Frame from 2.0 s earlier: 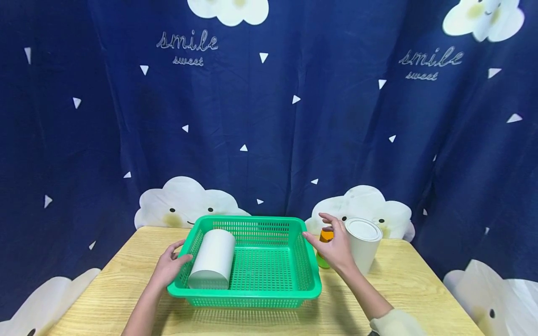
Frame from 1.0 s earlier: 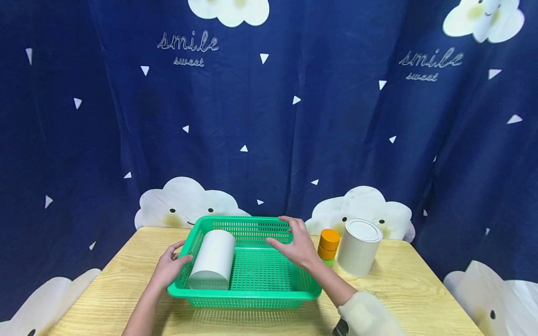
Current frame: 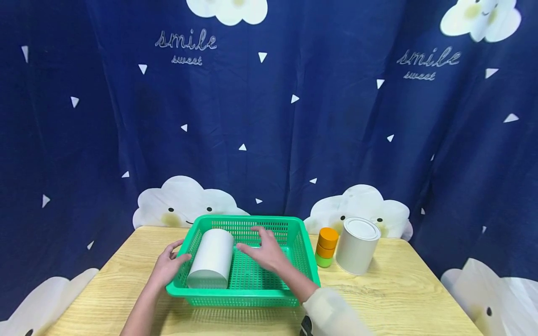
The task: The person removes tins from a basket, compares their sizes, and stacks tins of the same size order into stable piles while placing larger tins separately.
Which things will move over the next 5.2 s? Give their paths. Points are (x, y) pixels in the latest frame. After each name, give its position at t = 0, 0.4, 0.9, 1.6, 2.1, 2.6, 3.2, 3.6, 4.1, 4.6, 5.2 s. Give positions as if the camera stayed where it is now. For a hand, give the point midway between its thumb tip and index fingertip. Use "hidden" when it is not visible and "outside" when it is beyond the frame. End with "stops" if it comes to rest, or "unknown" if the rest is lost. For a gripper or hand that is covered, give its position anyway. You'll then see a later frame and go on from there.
large white tin: (211, 258) (211, 258) (211, 258) (211, 258) (211, 258) (212, 258) (216, 257) (224, 255) (235, 248) (243, 241) (251, 236)
right hand: (248, 236) (241, 239) (232, 243) (226, 248) (224, 249) (222, 253) (223, 251) (232, 246) (242, 240) (252, 234) (260, 230)

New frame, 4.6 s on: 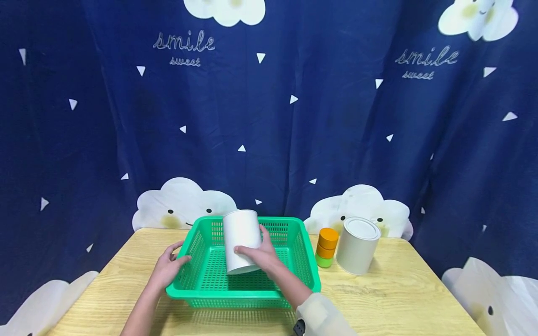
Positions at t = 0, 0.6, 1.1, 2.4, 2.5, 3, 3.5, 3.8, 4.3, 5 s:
large white tin: (243, 242) (251, 237) (259, 232) (309, 221) (313, 221) (332, 223) (357, 217) (371, 217) (398, 218) (418, 231)
right hand: (251, 235) (260, 231) (270, 227) (321, 218) (327, 218) (347, 220) (370, 216) (385, 217) (411, 221) (429, 234)

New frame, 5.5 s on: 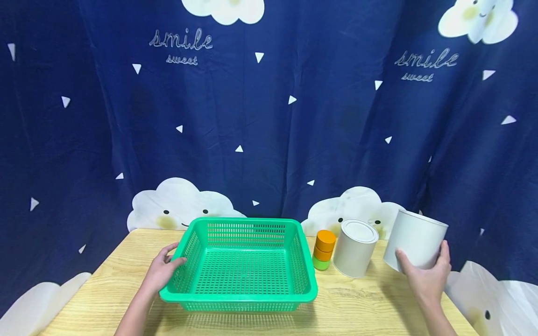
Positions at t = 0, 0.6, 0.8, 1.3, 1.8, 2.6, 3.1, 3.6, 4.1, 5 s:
large white tin: (414, 243) (409, 251) (405, 253) (401, 259) (400, 260) (397, 261) (396, 260) (398, 259) (397, 258) (395, 255)
right hand: (424, 245) (418, 253) (414, 254) (411, 261) (409, 263) (405, 264) stops

